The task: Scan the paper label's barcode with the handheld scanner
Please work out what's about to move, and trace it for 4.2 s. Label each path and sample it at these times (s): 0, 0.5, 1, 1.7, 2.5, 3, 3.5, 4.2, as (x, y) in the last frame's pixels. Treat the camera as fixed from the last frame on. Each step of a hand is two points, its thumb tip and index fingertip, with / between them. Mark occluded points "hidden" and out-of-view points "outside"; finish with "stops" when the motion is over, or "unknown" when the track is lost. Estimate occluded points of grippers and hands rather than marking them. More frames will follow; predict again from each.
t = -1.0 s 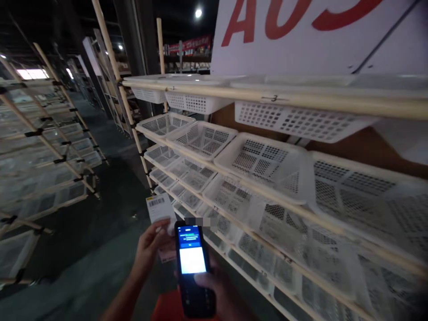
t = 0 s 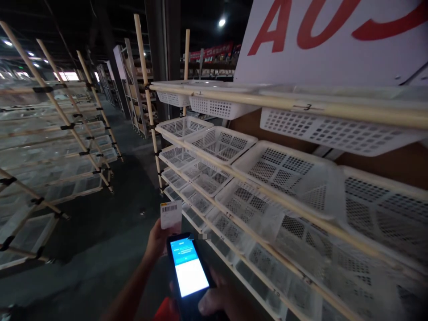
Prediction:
white paper barcode label: (168, 229) (163, 231) (159, 237) (165, 227) (164, 242) (161, 241) (158, 238) (159, 244)
black handheld scanner: (192, 279) (197, 274) (200, 270) (205, 281) (205, 278) (205, 276) (204, 272) (202, 270)
right hand: (201, 308)/(183, 271) (206, 286)/(190, 248) (207, 278)/(195, 246) (206, 281)/(198, 254) (209, 279)/(198, 253) (208, 267)/(196, 254) (206, 275)/(196, 251) (205, 272)/(195, 249)

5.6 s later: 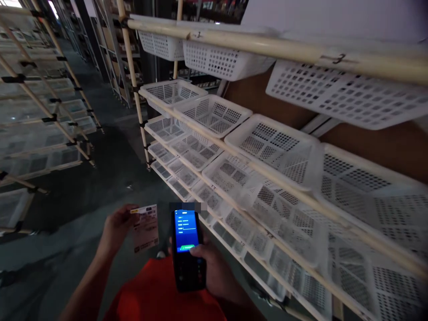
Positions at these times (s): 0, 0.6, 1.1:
white paper barcode label: (145, 226) (143, 226) (128, 214)
black handheld scanner: (188, 248) (185, 246) (169, 236)
left hand: (141, 216)/(138, 208) (138, 216)/(136, 210) (124, 211)/(121, 200)
right hand: (191, 250)/(181, 231) (188, 246)/(178, 231) (172, 238)/(165, 222)

